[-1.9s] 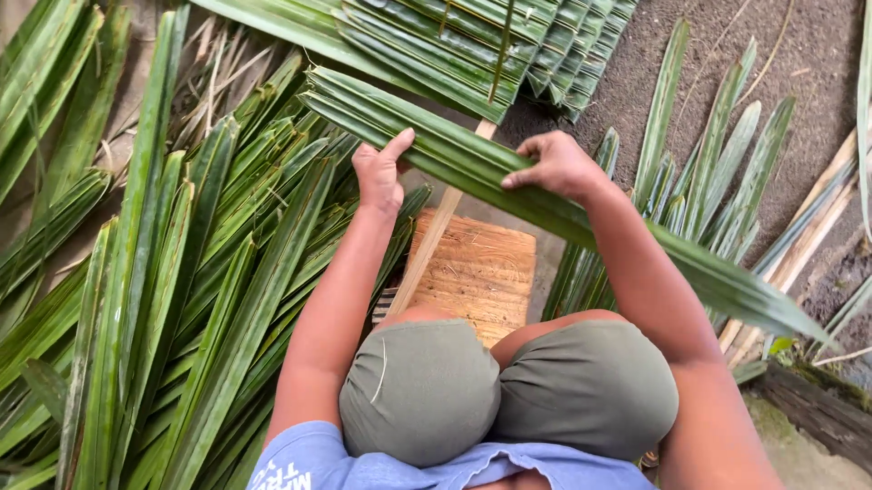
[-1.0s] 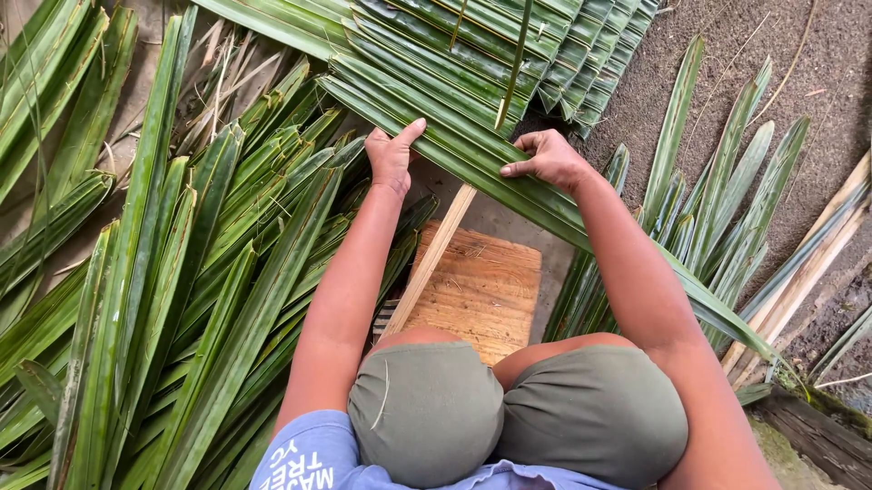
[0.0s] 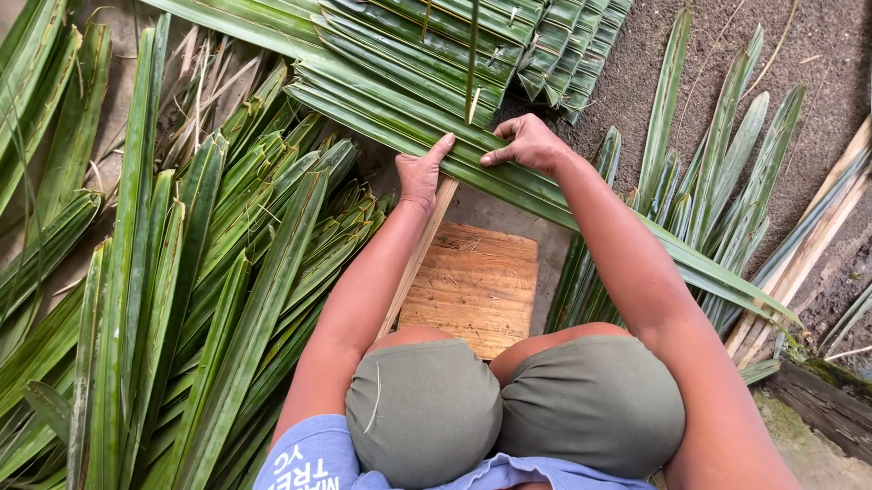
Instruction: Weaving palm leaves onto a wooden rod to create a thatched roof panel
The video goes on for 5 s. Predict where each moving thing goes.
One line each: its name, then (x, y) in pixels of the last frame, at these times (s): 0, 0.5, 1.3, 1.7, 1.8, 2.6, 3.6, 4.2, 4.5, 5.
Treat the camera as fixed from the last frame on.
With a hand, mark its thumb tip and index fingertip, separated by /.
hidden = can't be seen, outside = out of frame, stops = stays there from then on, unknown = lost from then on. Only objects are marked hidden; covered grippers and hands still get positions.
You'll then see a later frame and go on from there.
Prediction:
pair of long green palm leaves: (507, 177) (505, 174) (494, 166) (490, 162) (484, 157) (432, 136) (401, 113) (380, 107) (357, 105) (354, 104)
thatch panel on wooden rod: (429, 48) (429, 48) (429, 48) (429, 48) (429, 48) (429, 48) (555, 24) (559, 28) (501, 58) (497, 50)
left hand: (462, 130)/(441, 124) (463, 134)/(443, 131) (462, 137)/(444, 133) (460, 134)/(442, 129) (460, 132)/(442, 128) (453, 131)/(439, 127) (301, 99)/(284, 85) (300, 110)/(288, 89) (464, 124)/(452, 132) (472, 124)/(446, 142)
right hand: (477, 165)/(483, 150) (477, 164)/(484, 152) (499, 172)/(508, 150) (491, 164)/(509, 158) (487, 157)/(500, 160) (462, 137)/(466, 139) (470, 126)/(470, 123) (464, 134)/(468, 145) (469, 136)/(469, 133) (480, 134)/(476, 134)

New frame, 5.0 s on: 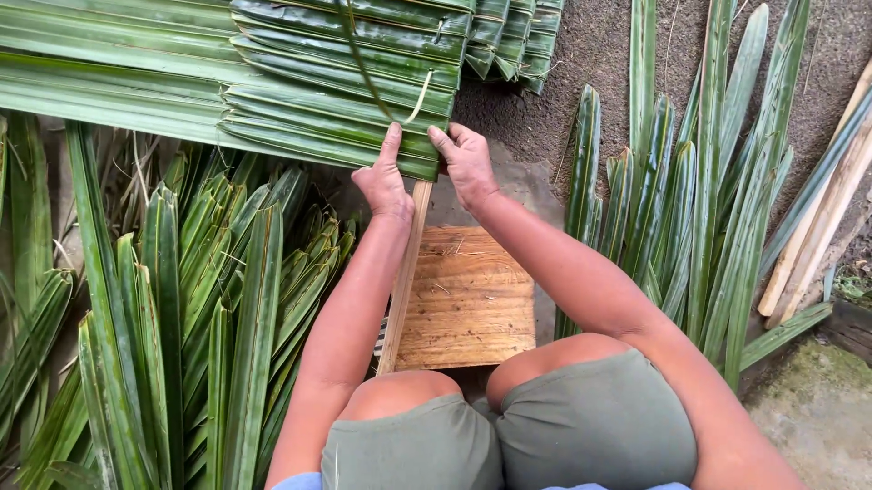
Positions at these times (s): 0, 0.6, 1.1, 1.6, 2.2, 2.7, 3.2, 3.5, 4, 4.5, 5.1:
pair of long green palm leaves: (279, 128) (272, 131) (273, 124) (273, 126) (276, 126) (273, 123) (273, 126) (276, 123) (281, 120) (283, 107) (271, 108)
thin stitching strip: (360, 61) (360, 61) (360, 61) (360, 61) (360, 61) (360, 61) (400, 60) (374, 53) stops
left hand: (401, 122)/(386, 146) (398, 125)/(384, 143) (395, 133)/(376, 145) (386, 147)/(373, 159) (397, 106)/(376, 147) (385, 128)/(374, 157) (386, 127)/(376, 155) (391, 127)/(378, 158) (392, 115)/(380, 142) (404, 103)/(395, 116) (393, 109)/(379, 104)
right hand: (428, 127)/(426, 127) (413, 119)/(416, 118) (412, 120)/(409, 122) (494, 108)/(479, 118) (435, 141)/(429, 150) (424, 116)/(446, 100) (459, 108)/(455, 123) (435, 154)/(447, 154) (430, 153)/(429, 177) (440, 135)/(437, 153) (418, 92)/(422, 88)

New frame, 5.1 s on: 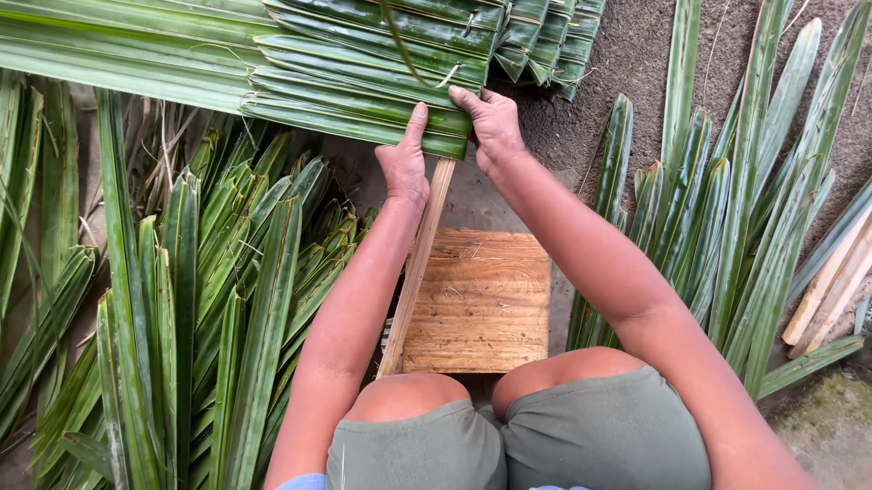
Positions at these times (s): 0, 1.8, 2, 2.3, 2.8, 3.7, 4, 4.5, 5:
pair of long green palm leaves: (300, 98) (312, 96) (314, 93) (315, 96) (323, 94) (320, 89) (324, 89) (314, 92) (304, 87)
thin stitching strip: (401, 48) hidden (412, 113) (383, 119) (455, 225) (351, 307) (329, 231) (373, 255) (392, 205)
left hand: (423, 106)/(408, 100) (429, 94)/(409, 119) (431, 89)/(419, 106) (425, 91)/(411, 115) (428, 87)/(409, 115) (432, 88)/(423, 98) (431, 90)/(414, 130) (426, 86)/(420, 89) (425, 85)/(418, 96)

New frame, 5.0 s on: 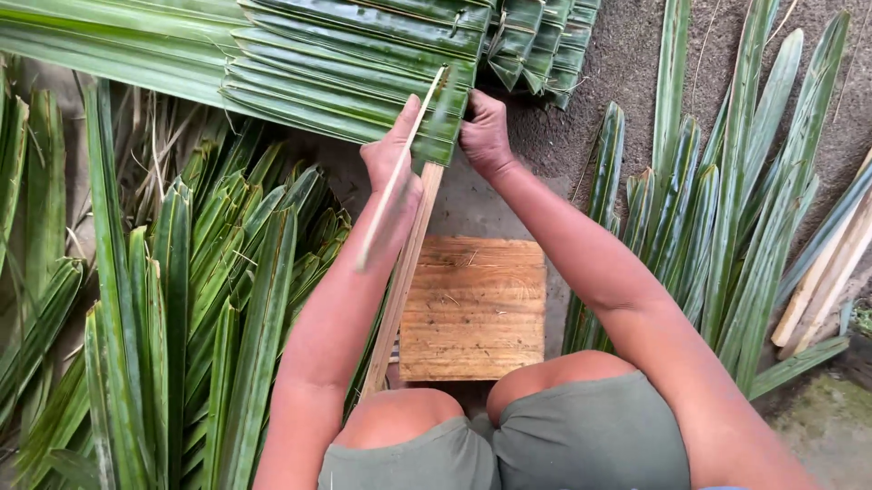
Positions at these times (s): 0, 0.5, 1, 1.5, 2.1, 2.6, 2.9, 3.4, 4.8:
pair of long green palm leaves: (293, 98) (286, 98) (285, 98) (290, 102) (298, 102) (298, 99) (313, 99) (305, 100) (301, 101)
thatch panel on wooden rod: (375, 41) (367, 39) (367, 44) (372, 50) (378, 46) (376, 25) (384, 8) (372, 5) (371, 27)
thin stitching strip: (381, 218) (357, 193) (372, 186) (375, 188) (397, 178) (358, 197) (312, 220) (520, 89) (375, 90)
left hand: (415, 97)/(408, 107) (430, 83)/(403, 118) (418, 107)/(383, 134) (432, 82)/(393, 115) (423, 99)/(397, 126) (421, 100)/(420, 124) (427, 102)/(416, 120) (414, 98)/(397, 136) (419, 107)/(407, 121)
right hand: (434, 110)/(438, 100) (434, 105)/(432, 115) (426, 112)/(427, 121) (432, 119)/(437, 124) (444, 128)/(447, 132) (413, 141)/(411, 139) (401, 220)/(395, 216) outside (427, 151)/(424, 132)

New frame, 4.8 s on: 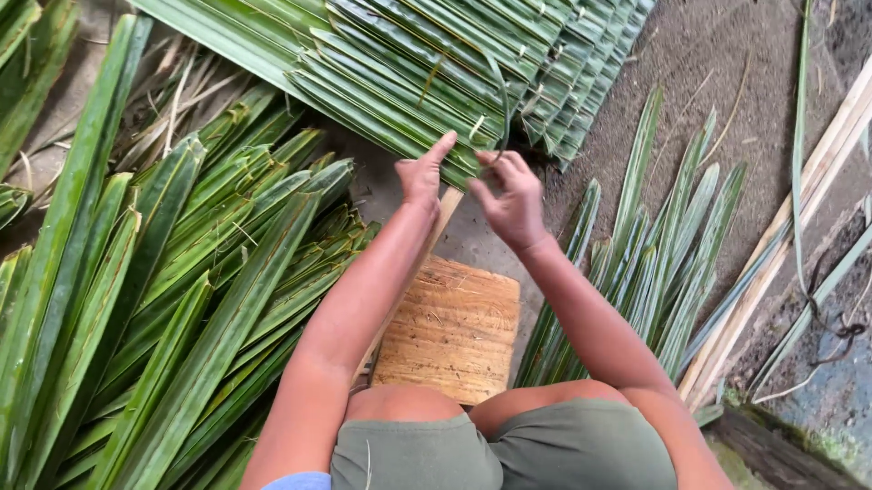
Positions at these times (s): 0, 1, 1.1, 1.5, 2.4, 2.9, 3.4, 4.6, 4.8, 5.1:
pair of long green palm leaves: (341, 98) (361, 98) (361, 103) (361, 100) (449, 53) (452, 73) (430, 124) stops
thatch panel on wooden rod: (429, 57) (463, 60) (463, 59) (466, 62) (553, 38) (544, 71) (474, 107) stops
thin stitching strip: (501, 102) (505, 140) (518, 153) (497, 79) (604, 128) stops
long green palm leaf: hidden hidden hidden hidden hidden hidden hidden (234, 473) (267, 428) (330, 377)
left hand: (459, 134)/(437, 144) (456, 146)/(442, 172) (455, 145)/(440, 174) (455, 139)/(438, 169) (512, 177)/(520, 177) (511, 188)/(517, 180) (365, 304)/(369, 293) (397, 304)/(399, 305) (421, 316)/(411, 297) (230, 280)/(230, 275)
right hand: (474, 170)/(478, 154) (452, 142)/(438, 185) (460, 155)/(447, 202) (429, 177)/(431, 204) (530, 138)/(547, 110) (530, 176)/(544, 144) (549, 230)/(550, 213) (454, 300)/(431, 304) (434, 253)/(429, 265) (449, 263)/(455, 271)

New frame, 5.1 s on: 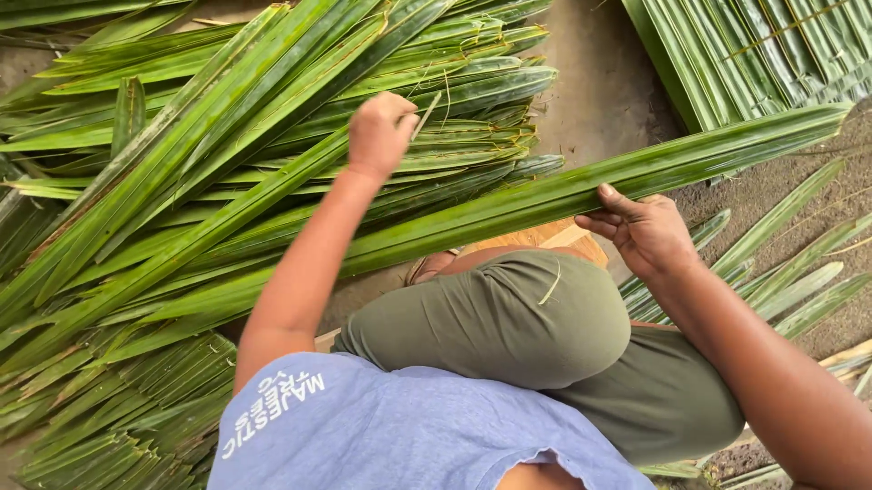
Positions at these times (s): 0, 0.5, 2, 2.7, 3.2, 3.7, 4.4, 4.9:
long green palm leaf: (477, 218) (472, 226) (400, 224) (400, 224) (400, 224) (400, 224) (484, 191) hidden
dark green palm leaf: (313, 102) (289, 114) (352, 167) (361, 162) (361, 162) (361, 162) (361, 162) hidden
broad green palm leaf: (238, 116) (238, 116) (238, 116) (211, 135) (217, 133) (360, 133) (459, 114) outside
left hand: (416, 114)/(419, 110) (390, 60)/(375, 18) (488, 137)/(481, 74) (299, 65)/(275, 26) (295, 78)/(294, 77) (408, 57)/(406, 71) (498, 120)/(490, 99) (819, 91)/(833, 56)
right hand: (602, 191)/(602, 201) (552, 223)/(543, 237) (550, 169)/(548, 177) (542, 176)/(532, 170) (539, 175)/(533, 170) (533, 186)/(527, 190) (588, 126)/(588, 136) outside

